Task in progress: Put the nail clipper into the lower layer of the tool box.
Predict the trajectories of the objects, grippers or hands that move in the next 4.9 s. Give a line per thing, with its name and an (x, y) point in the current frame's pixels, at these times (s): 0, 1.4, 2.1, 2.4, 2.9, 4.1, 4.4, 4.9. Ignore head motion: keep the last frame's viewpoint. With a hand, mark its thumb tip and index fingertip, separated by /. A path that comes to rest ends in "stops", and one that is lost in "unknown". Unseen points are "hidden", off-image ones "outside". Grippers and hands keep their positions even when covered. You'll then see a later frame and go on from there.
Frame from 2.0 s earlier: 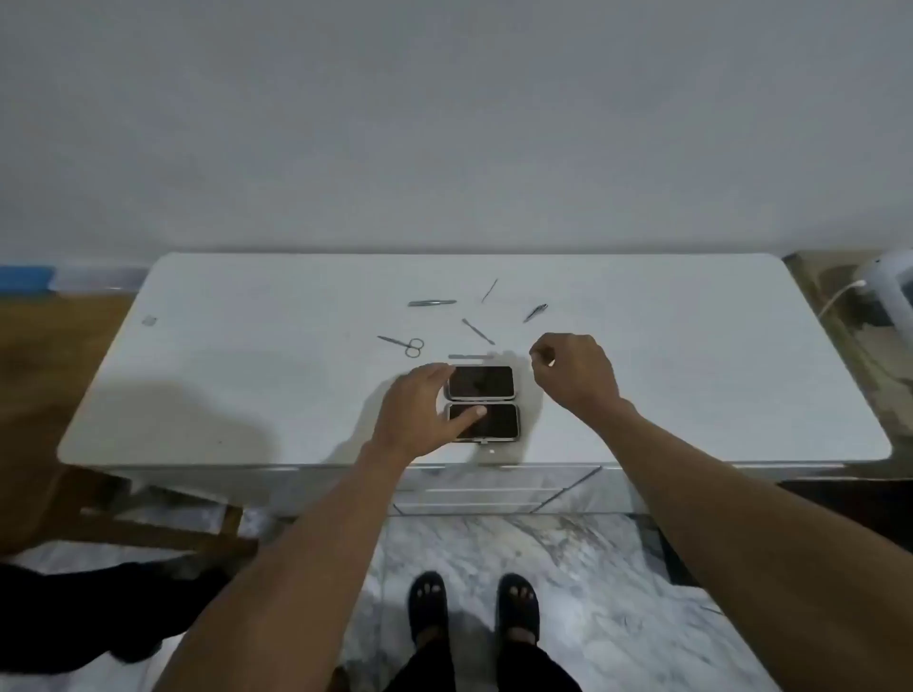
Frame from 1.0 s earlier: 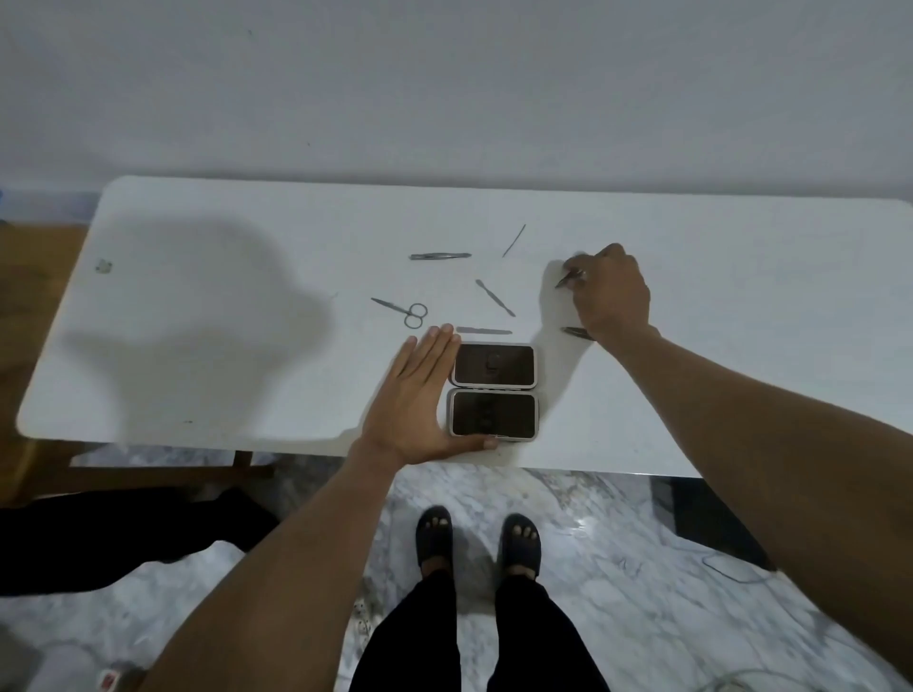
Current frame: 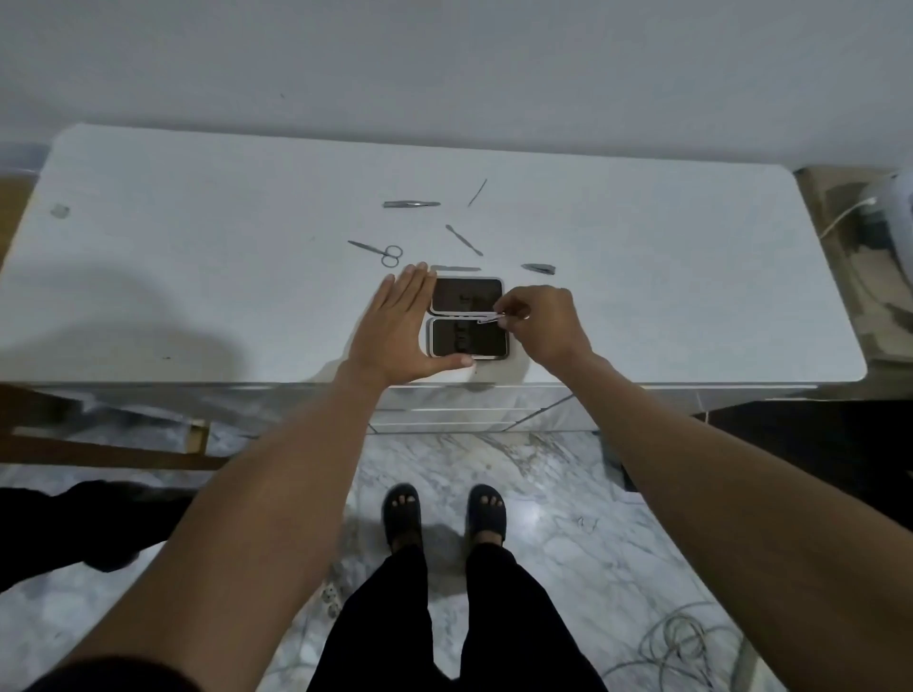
small silver nail clipper: (494, 318) (458, 345) stops
small manicure scissors: (379, 253) (379, 253) (379, 253) (379, 252) (383, 252) (509, 331) (503, 332) (474, 332)
right hand: (504, 321)/(499, 311) (480, 344)/(476, 339) (423, 239)/(420, 235) (399, 247)/(391, 248) (405, 235)/(398, 241) (541, 324)/(533, 323) (538, 326)/(528, 324) (504, 328)/(500, 325)

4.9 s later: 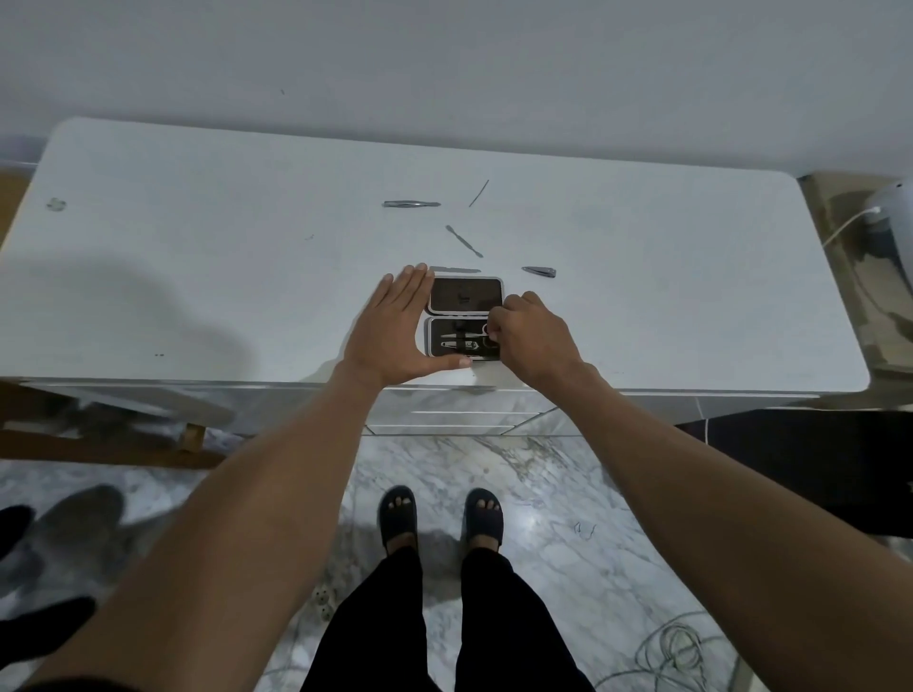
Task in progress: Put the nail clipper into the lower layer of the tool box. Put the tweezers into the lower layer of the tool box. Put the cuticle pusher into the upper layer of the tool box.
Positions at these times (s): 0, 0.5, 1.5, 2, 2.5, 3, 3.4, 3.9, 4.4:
slanted silver nail clipper: (539, 271) (539, 271) (529, 266) (489, 320) (474, 322) (462, 323) stops
right hand: (503, 331)/(499, 327) (498, 314)/(494, 317) (538, 268)/(534, 261) (499, 317)/(495, 312) (496, 317)/(488, 311) (480, 323)/(475, 318) (478, 322)/(473, 318) (479, 292)/(476, 291) (483, 260)/(480, 258)

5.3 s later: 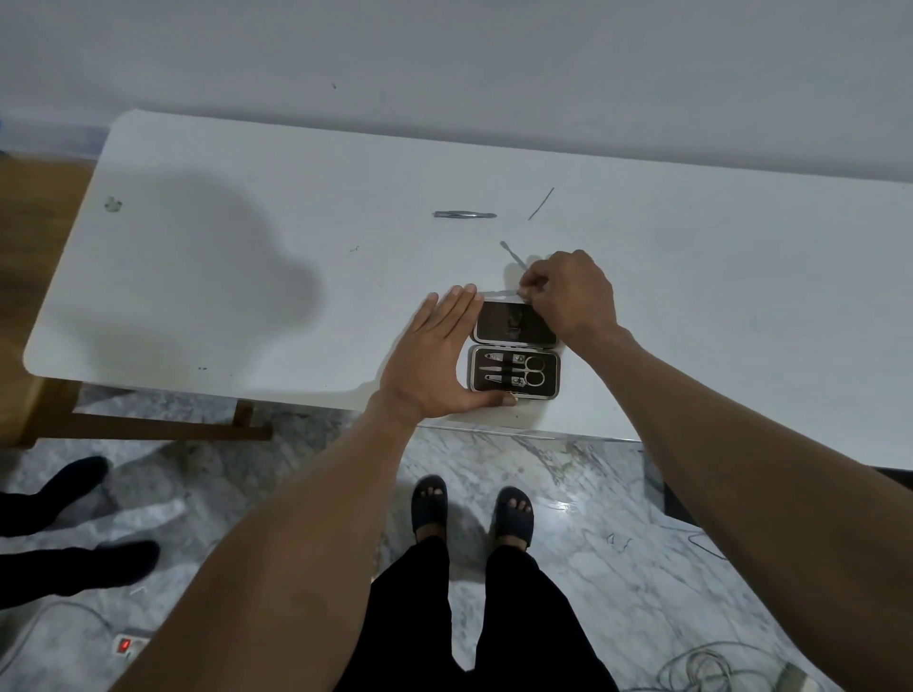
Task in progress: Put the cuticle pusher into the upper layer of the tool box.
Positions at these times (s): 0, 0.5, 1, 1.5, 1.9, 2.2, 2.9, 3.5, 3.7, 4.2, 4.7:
flat metal nail file: (505, 294) (504, 292) (504, 291) (512, 269) (543, 327) (547, 337) (531, 336) (532, 335) (532, 335) (541, 335) (526, 334)
right hand: (526, 285)/(523, 284) (537, 282)/(533, 274) (535, 283)/(533, 286) (545, 279)/(535, 274) (574, 320)/(566, 315) (578, 336)/(574, 331) (557, 338)/(547, 332) (564, 334)/(548, 334) (559, 335)/(542, 333) (568, 335)/(552, 334) (559, 329)/(541, 328)

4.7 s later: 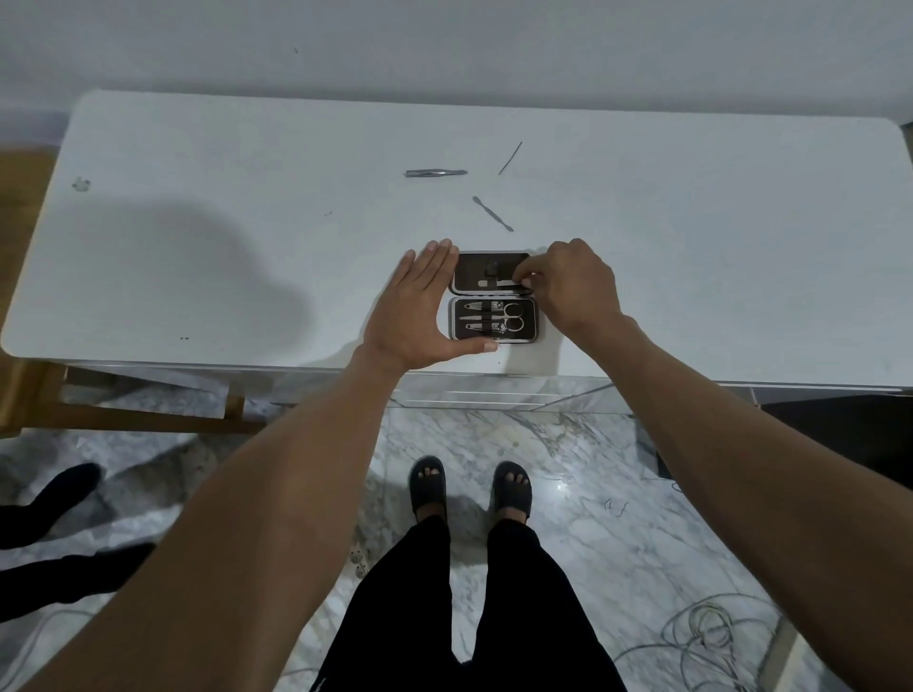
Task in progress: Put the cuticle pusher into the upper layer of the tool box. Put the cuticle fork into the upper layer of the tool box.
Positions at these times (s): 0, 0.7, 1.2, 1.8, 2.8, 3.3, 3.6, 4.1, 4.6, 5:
silver tweezers: (435, 173) (435, 173) (435, 173) (425, 172) (516, 214) (530, 259) (526, 263) (526, 268) (506, 270) (488, 270)
right hand: (533, 274)/(516, 275) (519, 265)/(504, 265) (482, 182)/(482, 177) (428, 172)/(426, 170) (513, 208)/(530, 199) (533, 258)/(535, 257) (525, 263)/(527, 262) (519, 270)/(517, 265) (522, 266)/(519, 263) (504, 270)/(497, 265)

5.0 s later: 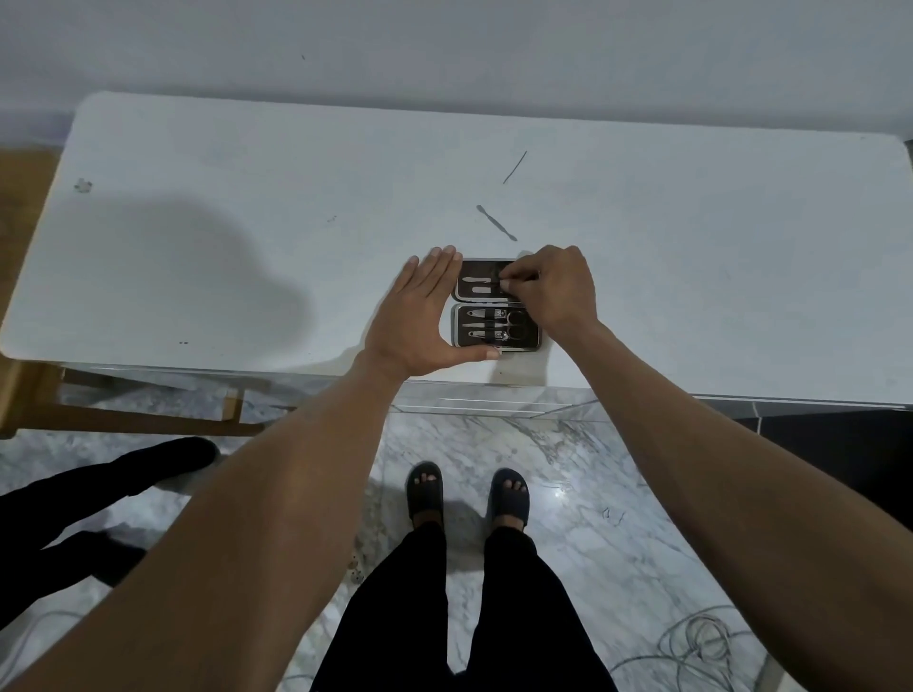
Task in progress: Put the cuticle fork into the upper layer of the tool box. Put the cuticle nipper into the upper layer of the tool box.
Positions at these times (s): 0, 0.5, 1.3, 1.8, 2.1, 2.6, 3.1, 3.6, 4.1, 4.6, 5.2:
thin metal pick: (515, 167) (515, 167) (510, 159) (498, 185) (501, 173) (505, 194) (506, 196) (500, 190) (505, 211) (521, 268) (511, 272)
right hand: (507, 280)/(500, 275) (510, 245)/(509, 244) (514, 169)/(512, 171) (534, 188)/(530, 189) (533, 204)/(537, 187) (528, 187)/(530, 186) (530, 181)/(521, 179) (538, 197)/(537, 183) (530, 214)/(524, 212) (551, 260)/(546, 261) (535, 266)/(524, 269)

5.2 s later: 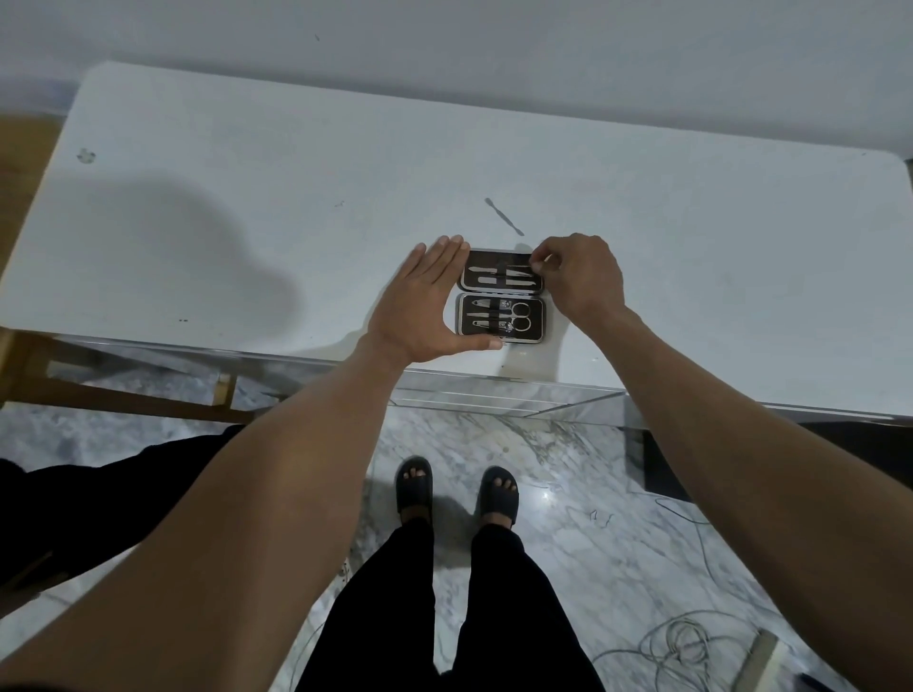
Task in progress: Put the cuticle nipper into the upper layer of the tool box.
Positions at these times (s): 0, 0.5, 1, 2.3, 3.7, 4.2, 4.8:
double-ended metal cuticle pusher: (504, 217) (504, 217) (504, 217) (521, 227) (501, 255) (511, 243) hidden
left hand: (499, 340)/(459, 241) (498, 338)/(458, 243) (499, 337)/(459, 241) (499, 337)/(459, 241) (499, 337)/(459, 242) (496, 317)/(458, 234) (492, 317)/(453, 240)
right hand: (542, 261)/(531, 264) (537, 262)/(521, 266) (540, 236)/(535, 232) (558, 231)/(544, 231) (527, 251)/(521, 246) (546, 239)/(546, 234) (547, 292)/(545, 283)

